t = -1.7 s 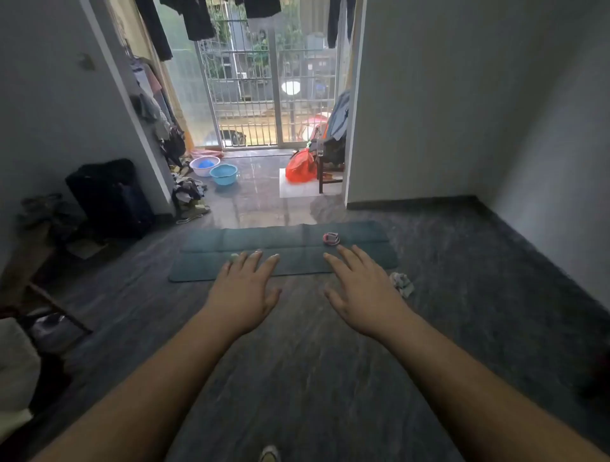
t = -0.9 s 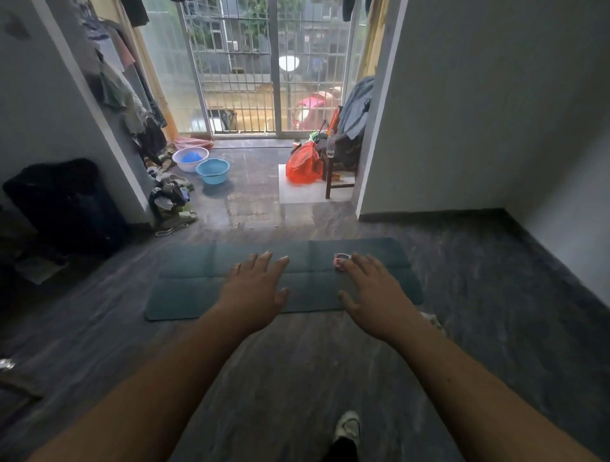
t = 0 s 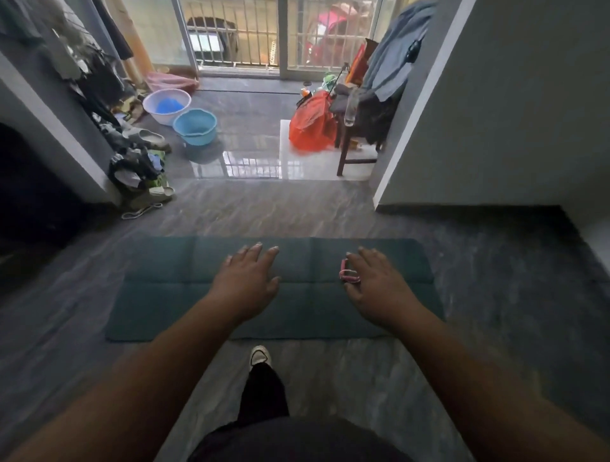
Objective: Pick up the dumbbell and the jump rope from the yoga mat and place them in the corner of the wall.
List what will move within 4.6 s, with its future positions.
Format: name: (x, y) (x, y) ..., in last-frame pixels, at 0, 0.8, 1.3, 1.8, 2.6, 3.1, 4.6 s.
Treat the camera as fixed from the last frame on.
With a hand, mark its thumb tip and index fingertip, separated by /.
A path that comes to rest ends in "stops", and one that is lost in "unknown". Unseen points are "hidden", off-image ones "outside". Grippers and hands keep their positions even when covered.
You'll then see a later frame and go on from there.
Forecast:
pink jump rope: (349, 271) (349, 271) (349, 271) (349, 268) (293, 272) (239, 295) (320, 268)
light green dumbbell: hidden (207, 305) (207, 305) (207, 305) (207, 305) (207, 305) (294, 271)
left hand: (280, 276)/(275, 244) (322, 258)/(324, 244) (324, 277)/(326, 266) (316, 275)/(319, 264) (274, 276)/(279, 264) (219, 309)/(216, 296) (298, 269)/(295, 265)
right hand: (345, 281)/(349, 249) (351, 267)/(357, 254) (350, 282)/(346, 265) (340, 276)/(339, 265) (296, 275)/(295, 268) (241, 297)/(243, 292) (323, 273)/(325, 265)

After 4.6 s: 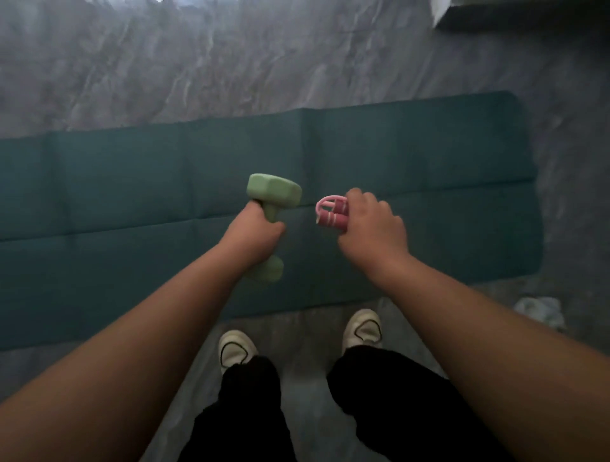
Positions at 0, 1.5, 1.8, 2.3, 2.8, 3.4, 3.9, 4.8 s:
pink jump rope: (335, 212) hidden hidden hidden hidden hidden outside outside
light green dumbbell: (269, 227) hidden hidden hidden hidden hidden outside outside

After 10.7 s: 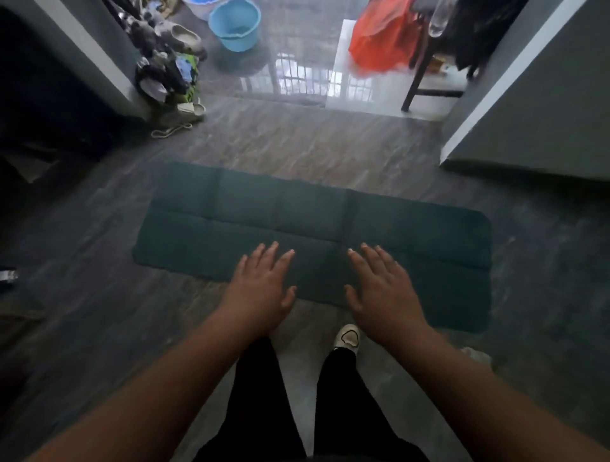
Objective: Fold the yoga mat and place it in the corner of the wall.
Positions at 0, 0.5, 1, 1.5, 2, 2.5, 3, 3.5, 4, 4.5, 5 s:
green foldable yoga mat: (313, 238) (313, 238) (313, 238) (310, 236) (308, 238) (316, 216) (323, 211) (318, 212) (317, 210) (315, 215) (308, 242)
left hand: (295, 283)/(290, 243) (297, 270)/(305, 251) (296, 278)/(309, 267) (294, 291)/(306, 278) (296, 275)/(304, 272) (304, 217)/(307, 208) (312, 207)/(315, 192) (300, 234)/(306, 220) (296, 232)/(307, 220) (292, 236)/(304, 227) (288, 264)/(303, 255)
right hand: (349, 288)/(352, 253) (331, 282)/(334, 263) (333, 292)/(329, 278) (332, 299)/(325, 283) (338, 281)/(331, 275) (348, 222)/(346, 215) (345, 213)/(347, 199) (346, 244)/(342, 228) (349, 243)/(341, 229) (349, 250)/(341, 235) (350, 275)/(341, 262)

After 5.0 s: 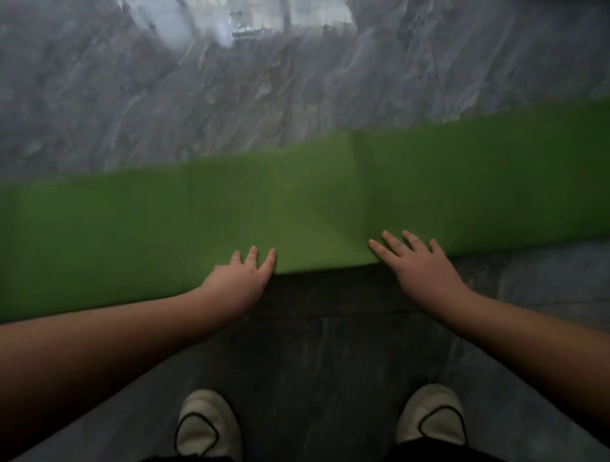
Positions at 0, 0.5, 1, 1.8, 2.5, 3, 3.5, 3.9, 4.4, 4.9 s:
green foldable yoga mat: (281, 211) (277, 224) (328, 208) (328, 208) (342, 209) (339, 223) (362, 228) (333, 235) (293, 238) (289, 236)
left hand: (240, 277)/(273, 245) (255, 293)/(275, 264) (335, 222)/(357, 193) (482, 237)/(510, 212) (451, 283)/(462, 257) (471, 292)/(484, 268) (574, 227)/(580, 190) (498, 189)/(499, 195) (383, 256)/(377, 218) (380, 252)/(366, 224)
right hand: (404, 266)/(374, 237) (392, 278)/(365, 256) (421, 272)/(422, 252) (547, 244)/(564, 227) (593, 252)/(597, 254) (603, 270)/outside outside (528, 294)/(541, 273) (492, 309)/(497, 278) (417, 310)/(398, 271)

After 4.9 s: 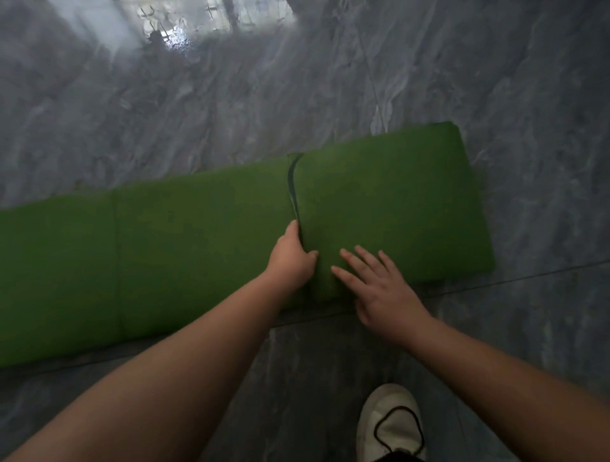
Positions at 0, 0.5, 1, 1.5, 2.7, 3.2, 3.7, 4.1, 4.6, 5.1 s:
green foldable yoga mat: (238, 243) (238, 245) (232, 240) (221, 235) (57, 248) (187, 240) (251, 242) (290, 241) (242, 220) (139, 239)
left hand: (317, 252)/(303, 223) (278, 300)/(287, 259) (268, 300)/(275, 256) (245, 304)/(254, 250) outside (295, 296)/(298, 212) (381, 299)/(398, 256) (442, 284)/(465, 228) (259, 292)/(251, 156) outside
right hand: (361, 308)/(338, 270) (359, 302)/(334, 272) (347, 292)/(315, 258) (336, 279)/(317, 232) outside (308, 197)/(306, 171) (408, 245)/(402, 239) (482, 230)/(471, 219) (302, 200)/(293, 175) (18, 346)/(0, 295)

